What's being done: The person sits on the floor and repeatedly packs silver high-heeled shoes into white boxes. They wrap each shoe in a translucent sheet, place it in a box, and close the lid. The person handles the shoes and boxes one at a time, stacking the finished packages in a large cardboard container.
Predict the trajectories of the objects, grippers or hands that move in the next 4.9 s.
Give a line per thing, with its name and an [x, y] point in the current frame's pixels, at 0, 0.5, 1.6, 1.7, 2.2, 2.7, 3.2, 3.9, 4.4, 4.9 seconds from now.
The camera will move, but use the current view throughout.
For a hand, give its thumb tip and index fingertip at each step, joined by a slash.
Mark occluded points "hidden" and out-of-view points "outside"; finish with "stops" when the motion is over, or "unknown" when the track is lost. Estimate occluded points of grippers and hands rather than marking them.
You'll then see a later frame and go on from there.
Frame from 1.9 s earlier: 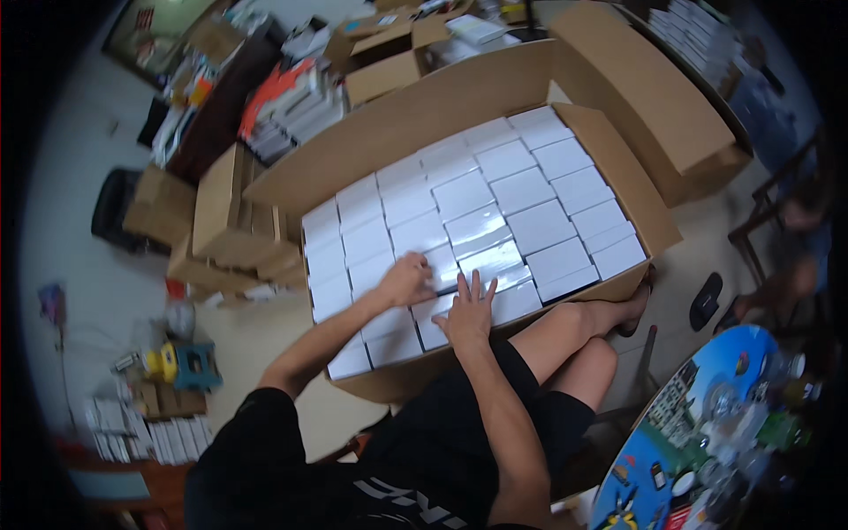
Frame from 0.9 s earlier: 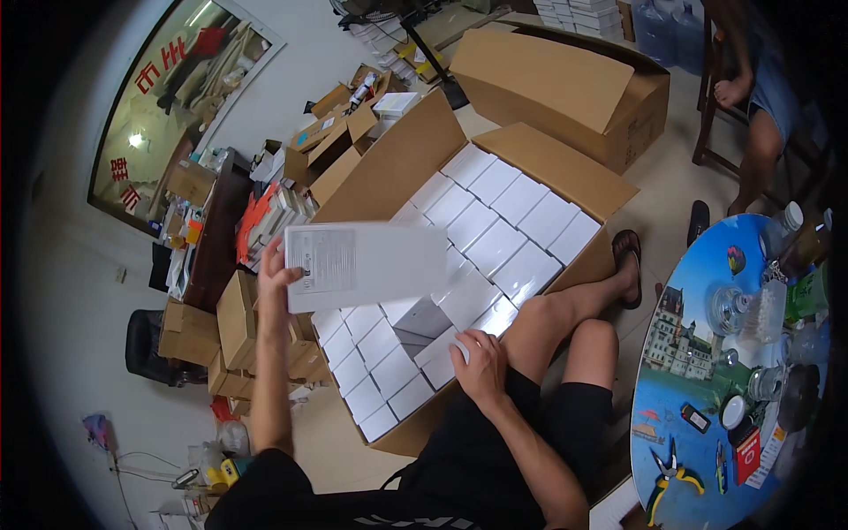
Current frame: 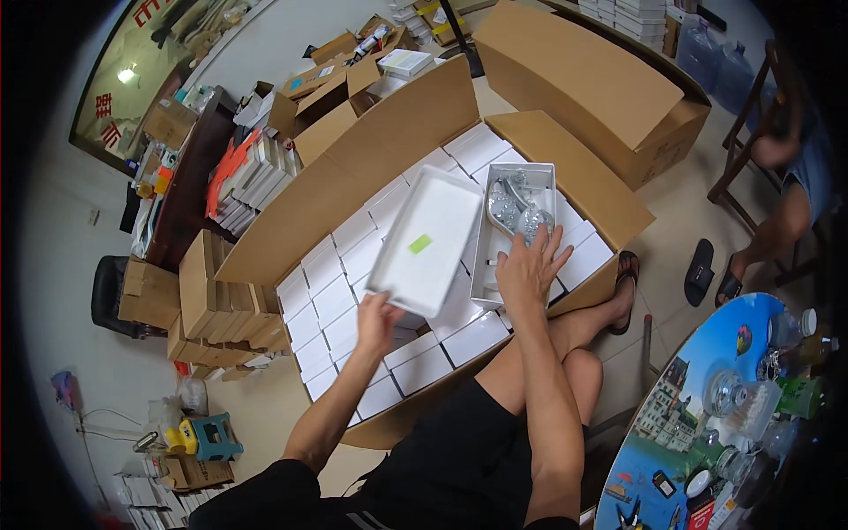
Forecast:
white shoebox lid with green sticker: [424, 241] [317, 313] [321, 319] stops
silver studded high-heeled shoe: [510, 219] [523, 225] [446, 407] [450, 425] [488, 400] [504, 390] [490, 466] [478, 460] stops
left hand: [387, 293]/[388, 284] [313, 362]/[324, 362] [492, 425]/[502, 398] [485, 415]/[493, 395] [479, 396]/[497, 387] [501, 387]/[523, 382] [461, 441]/[478, 437] [468, 452]/[469, 453] [456, 445]/[459, 444] [455, 435]/[462, 440]
right hand: [509, 252]/[521, 238] [533, 233]/[533, 234] [542, 449]/[540, 442] [507, 465]/[519, 464] [539, 438]/[534, 439] [570, 430]/[566, 418] [491, 490]/[492, 479] [525, 502]/[526, 492] [554, 529]/[565, 520] [552, 520]/[575, 510]

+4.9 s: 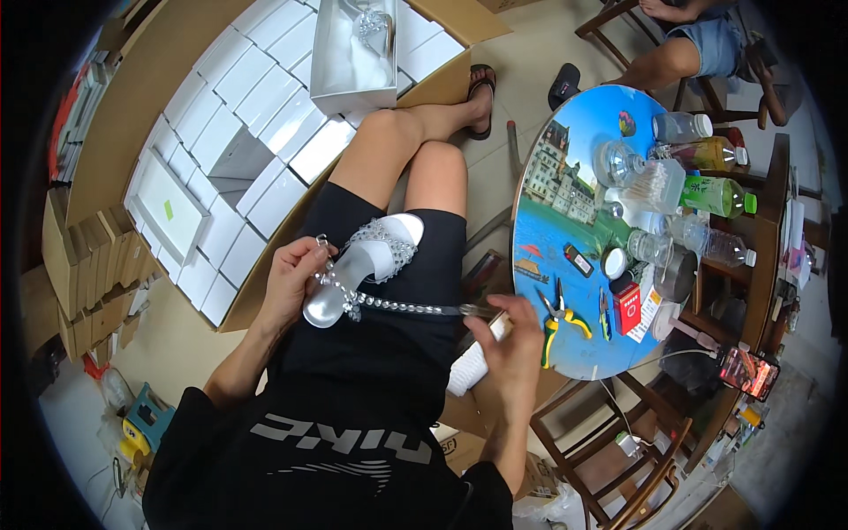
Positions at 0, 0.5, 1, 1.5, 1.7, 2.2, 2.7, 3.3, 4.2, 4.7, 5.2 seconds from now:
silver studded high-heeled shoe: [363, 268] [364, 267] [375, 261] [371, 229] [376, 213] [360, 201] [360, 206] [363, 285] [390, 243] [403, 235] [397, 239]
left hand: [328, 248]/[337, 255] [348, 245]/[351, 263] [309, 257]/[322, 251] [348, 311]/[335, 279] [347, 297]/[335, 255] [355, 283]/[318, 256] [380, 287]/[330, 250] [381, 253]/[364, 289] [378, 219]/[396, 250] [352, 233]/[384, 249] [331, 231]/[368, 239]
right hand: [472, 321]/[493, 303] [364, 296]/[359, 291] [351, 289]/[347, 296] [361, 274]/[377, 271] [371, 264]/[383, 252] [404, 280]/[416, 236] [409, 269]/[418, 227] [444, 293]/[448, 283] [478, 217]/[472, 194] [408, 281]/[409, 246] [346, 279]/[350, 240]

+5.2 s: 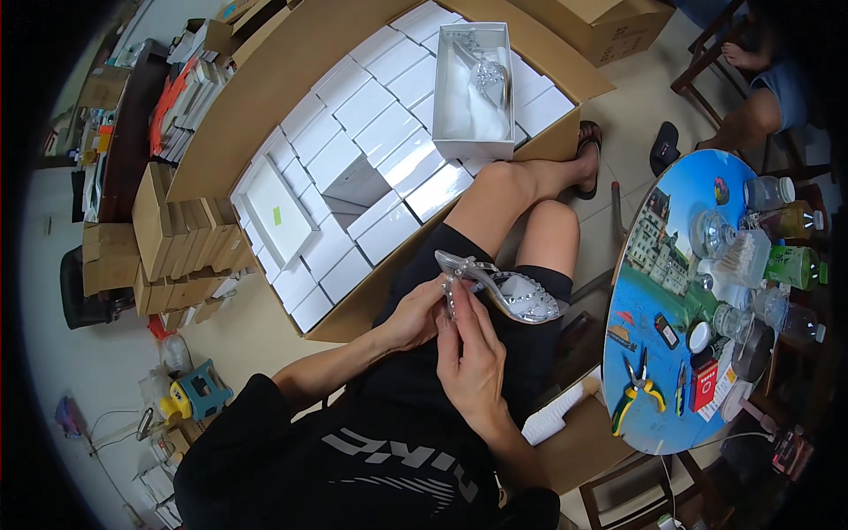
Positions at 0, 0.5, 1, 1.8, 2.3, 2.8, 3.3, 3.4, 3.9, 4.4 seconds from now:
silver studded high-heeled shoe: [501, 289] [495, 320] [489, 275] [492, 263] [489, 257] [500, 271] [491, 240] [483, 245] [488, 255] [526, 282]
translucent white foam sheet: hidden [513, 316] [509, 266] [519, 253] [525, 297] [542, 235] [556, 278] [513, 252] [526, 291] [558, 256]
left hand: [438, 271]/[472, 285] [459, 331]/[456, 344] [432, 317]/[454, 302] [465, 332]/[464, 308] [471, 332]/[461, 302] [471, 331]/[460, 299] [417, 261]/[459, 251] [417, 258]/[462, 259] [449, 307]/[465, 299] [495, 361]/[491, 325]
right hand: [448, 318]/[459, 283] [477, 339]/[475, 328] [518, 320]/[535, 316] [519, 273]/[538, 267] [549, 318]/[549, 285] [550, 291]/[532, 254] [547, 299]/[546, 263] [531, 296]/[527, 268] [555, 292]/[560, 288] [555, 271]/[586, 238]

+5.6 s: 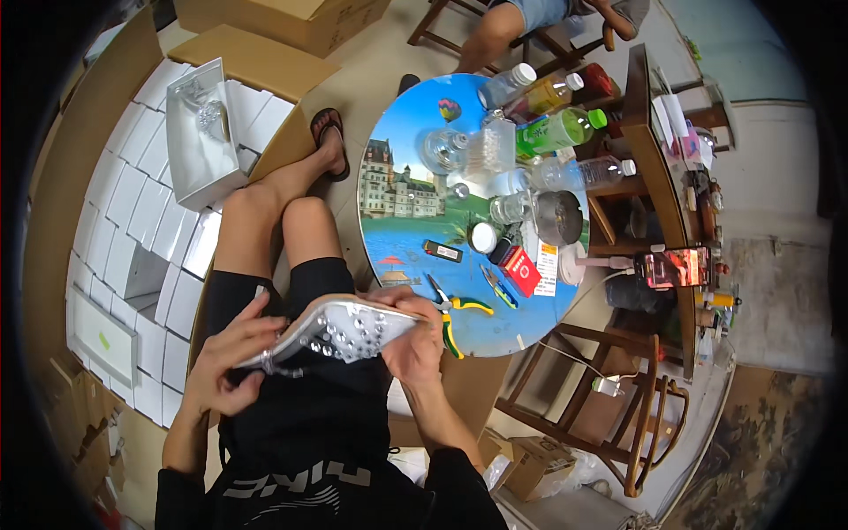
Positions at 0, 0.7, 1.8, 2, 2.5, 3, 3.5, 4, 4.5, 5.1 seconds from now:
silver studded high-heeled shoe: [325, 331] [298, 320] [307, 326] [307, 330] [316, 348] [316, 359] [317, 360] [314, 357] [297, 305] [299, 303]
translucent white foam sheet: [352, 329] [327, 334] [335, 334] [333, 339] [335, 366] [334, 377] [334, 377] [330, 373] hidden hidden
white cotton swab: hidden hidden hidden hidden [441, 262] [316, 326] [315, 328] [328, 325] [329, 329] [320, 322]
left hand: [253, 375]/[274, 339] [250, 364]/[251, 320] [274, 302]/[278, 309] [276, 300]/[280, 309] [301, 307]/[302, 319] [304, 316]/[300, 329] [304, 315]/[300, 330] [302, 316]/[301, 328] [296, 367]/[297, 329] [297, 367]/[292, 322]
right hand: [419, 333]/[398, 308] [409, 295]/[430, 261] [545, 219]/[547, 215] [561, 218]/[565, 214] [452, 281]/[459, 285] [314, 324]/[320, 322] [314, 330]/[318, 326] [331, 322]/[335, 319] [327, 325]/[334, 324] [309, 323]/[317, 324]

